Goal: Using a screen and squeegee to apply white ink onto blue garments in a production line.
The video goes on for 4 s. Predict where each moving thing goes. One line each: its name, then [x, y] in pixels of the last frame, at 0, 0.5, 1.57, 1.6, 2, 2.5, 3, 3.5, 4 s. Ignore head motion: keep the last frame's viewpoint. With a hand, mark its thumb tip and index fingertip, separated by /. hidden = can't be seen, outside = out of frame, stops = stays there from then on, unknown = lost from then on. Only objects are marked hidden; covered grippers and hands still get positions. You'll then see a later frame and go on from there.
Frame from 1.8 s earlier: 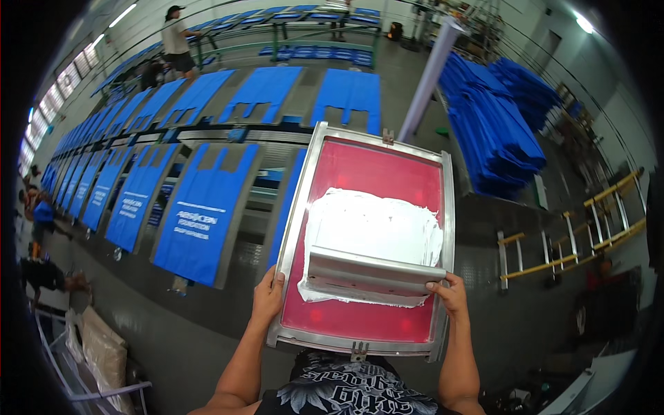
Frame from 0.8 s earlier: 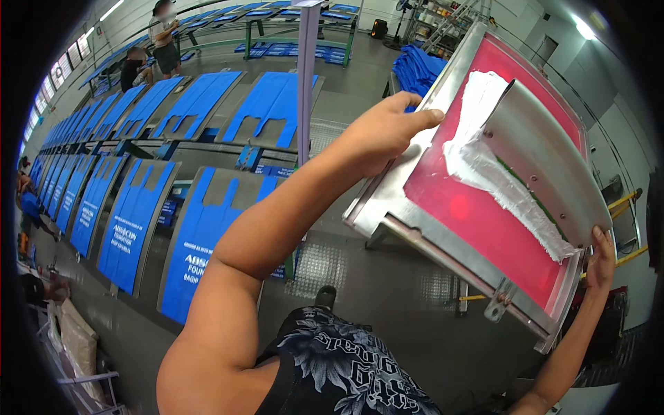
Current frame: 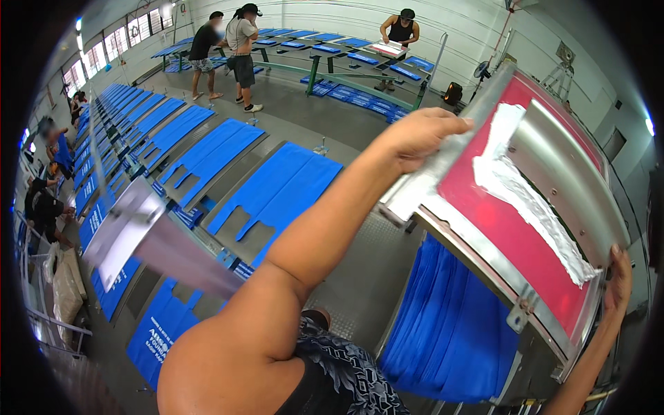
metal printing screen with red mesh: [534, 192] [523, 177] [366, 169] [361, 172] [305, 244] [314, 310] [301, 323] stops
metal squeegee: [569, 178] [542, 172] [380, 167] [376, 168] [327, 237] [331, 292] [314, 305] [314, 311] [311, 313]
left hand: [469, 123]/[467, 128] [458, 141]/[450, 140] [369, 235]/[345, 244] [368, 236]/[344, 247] [376, 309]/[368, 323] [406, 330]/[406, 340] [385, 343]/[386, 354] [384, 344]/[384, 354] [379, 350]/[381, 358]
right hand: [617, 247]/[612, 237] [597, 229]/[592, 219] [418, 138]/[407, 135] [412, 137]/[401, 134] [327, 186]/[317, 191] [300, 251]/[292, 258] [290, 262]/[284, 267] [288, 269]/[281, 273] [285, 270]/[276, 276]

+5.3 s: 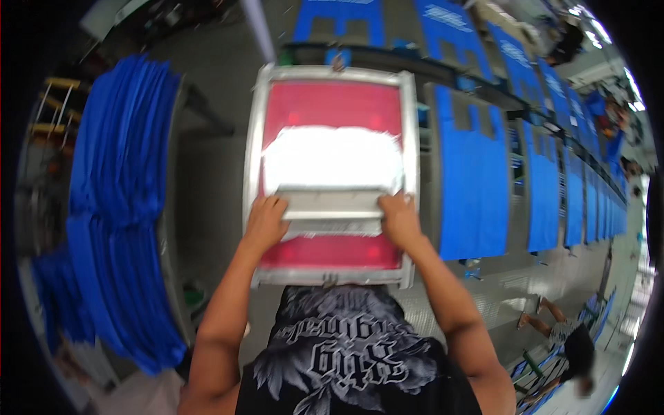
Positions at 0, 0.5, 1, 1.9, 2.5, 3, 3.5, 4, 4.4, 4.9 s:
metal printing screen with red mesh: [332, 166] [332, 166] [332, 166] [332, 166] [332, 166] [332, 166] [325, 177] [326, 173] [322, 173] [328, 180]
metal squeegee: [332, 207] [323, 219] [327, 245] [329, 240] [328, 248] [325, 138] [315, 135] [312, 227] [321, 230] [323, 208]
left hand: [282, 221]/[285, 205] [271, 226]/[272, 211] [277, 255]/[280, 239] [278, 250]/[282, 234] [277, 253]/[283, 239] [283, 153]/[276, 137] [331, 290]/[334, 299] [335, 293]/[334, 307] [326, 284]/[320, 298] [232, 224]/[231, 217]
right hand: [388, 214]/[382, 205] [381, 222]/[372, 211] [389, 252]/[380, 238] [389, 248]/[377, 234] [386, 250]/[375, 238] [385, 143]/[373, 128] [369, 138]/[357, 124] [363, 235]/[351, 224] [382, 236]/[380, 219] [374, 211]/[380, 207]

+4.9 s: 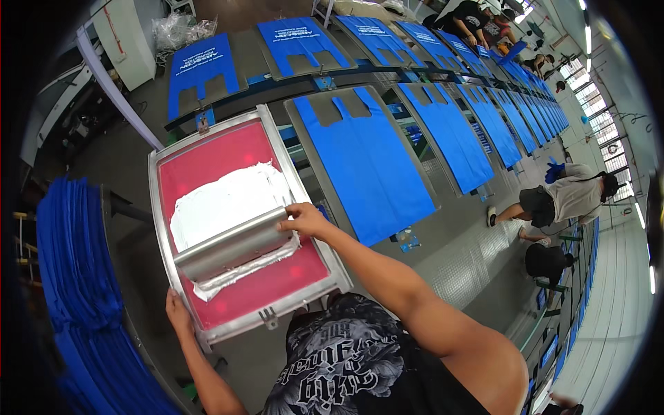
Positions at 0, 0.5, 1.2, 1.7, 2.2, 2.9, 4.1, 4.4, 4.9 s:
metal printing screen with red mesh: [237, 220] [356, 176] [361, 171] [363, 170] [361, 171] [361, 171] [361, 171] [361, 171] [348, 178]
metal squeegee: [234, 245] [375, 199] [379, 184] [380, 183] [395, 192] [398, 210] [384, 192] [358, 138] [344, 135]
left hand: [174, 291]/[174, 287] [297, 240]/[286, 235] [314, 225]/[305, 225] [317, 222]/[307, 221] [366, 206]/[361, 201] [366, 236]/[366, 219] [353, 215]/[352, 203] [333, 154]/[323, 145] [410, 258]/[409, 268]
right hand: [280, 228]/[287, 223] [422, 188]/[417, 180] [421, 168]/[416, 163] [422, 171]/[418, 165] [435, 183]/[422, 178] [434, 197]/[423, 191] [423, 183]/[411, 177] [396, 131]/[383, 126] [388, 128]/[372, 122]

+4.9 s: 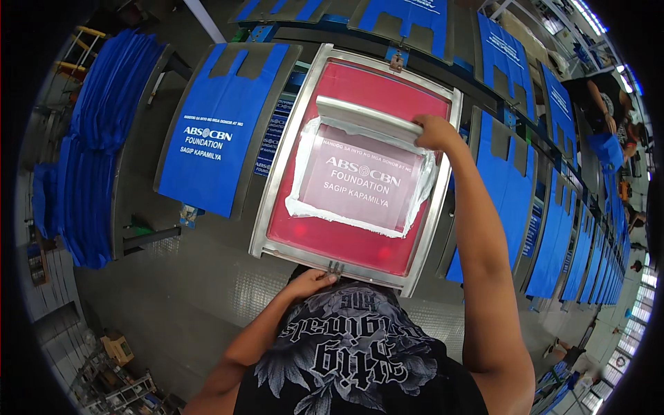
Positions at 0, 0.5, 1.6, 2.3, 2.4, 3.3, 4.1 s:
metal printing screen with red mesh: [361, 163] [368, 158] [374, 172] [490, 217] stops
metal squeegee: [370, 117] [342, 199] [372, 197] [495, 242] [495, 238] [482, 262] [490, 275]
left hand: [334, 278]/[331, 286] [339, 281]/[335, 292] [268, 184]/[268, 177] [434, 237]/[425, 226] [434, 234]/[423, 223] [473, 260]/[472, 237] [460, 277]/[470, 265]
right hand: [422, 142]/[414, 125] [395, 224]/[383, 206] [423, 218]/[425, 211] [526, 260]/[525, 251] [525, 255]/[525, 248] [518, 278]/[518, 266] [515, 286]/[512, 275]

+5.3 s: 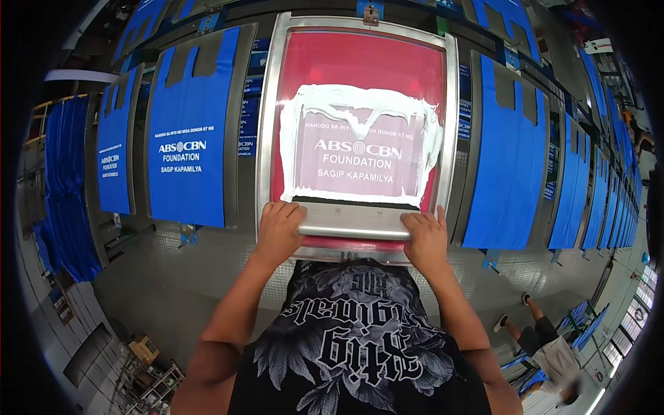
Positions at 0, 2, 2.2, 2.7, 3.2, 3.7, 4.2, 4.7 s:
metal printing screen with red mesh: [358, 137] [362, 140] [341, 142] [477, 165] [504, 171] stops
metal squeegee: [353, 221] [357, 182] [341, 177] [481, 198] [508, 196] [504, 194] [499, 219] [508, 169]
left hand: [296, 220]/[304, 207] [315, 234]/[307, 241] [233, 195]/[229, 188] [387, 204]/[374, 188] [439, 210]/[424, 199] [441, 202]/[426, 193] [490, 226]/[492, 206] [474, 174]/[482, 159]
right hand: [416, 232]/[404, 215] [416, 198]/[420, 184] [402, 187]/[404, 175] [525, 221]/[525, 208] [542, 211]/[540, 200] [539, 210]/[538, 200] [536, 234]/[536, 224] [534, 183]/[531, 173]

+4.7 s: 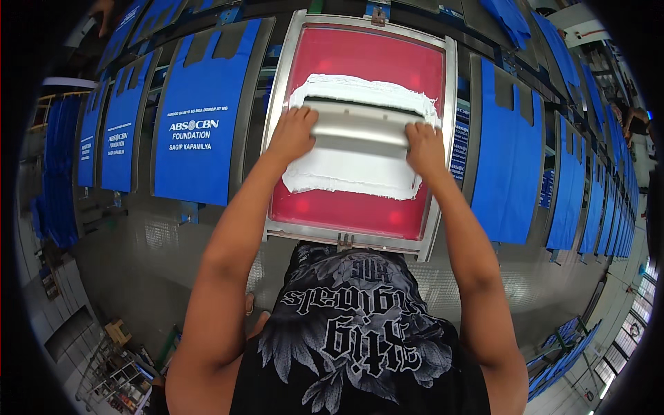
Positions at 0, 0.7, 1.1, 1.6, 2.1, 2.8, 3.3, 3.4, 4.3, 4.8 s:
metal printing screen with red mesh: [361, 129] [361, 129] [361, 129] [361, 129] [361, 129] [361, 123] [352, 128] [358, 125] [478, 161] [487, 160]
metal squeegee: [360, 124] [367, 105] [363, 126] [356, 158] [362, 71] [339, 145] [347, 183] [353, 176] [490, 199] [502, 195]
left hand: [308, 135]/[315, 117] [317, 111]/[315, 100] [314, 123]/[313, 113] [301, 163]/[305, 146] [308, 130]/[294, 118] [353, 255]/[347, 270] [344, 245]/[335, 260] [343, 246]/[325, 252] [414, 188]/[402, 177] [441, 196]/[428, 185]
right hand: [417, 141]/[410, 129] [431, 127]/[420, 113] [424, 146]/[416, 129] [420, 178]/[410, 161] [434, 91]/[420, 75] [399, 163]/[383, 145] [415, 199]/[418, 183] [419, 195]/[422, 180] [528, 222]/[529, 211] [538, 209]/[537, 199]

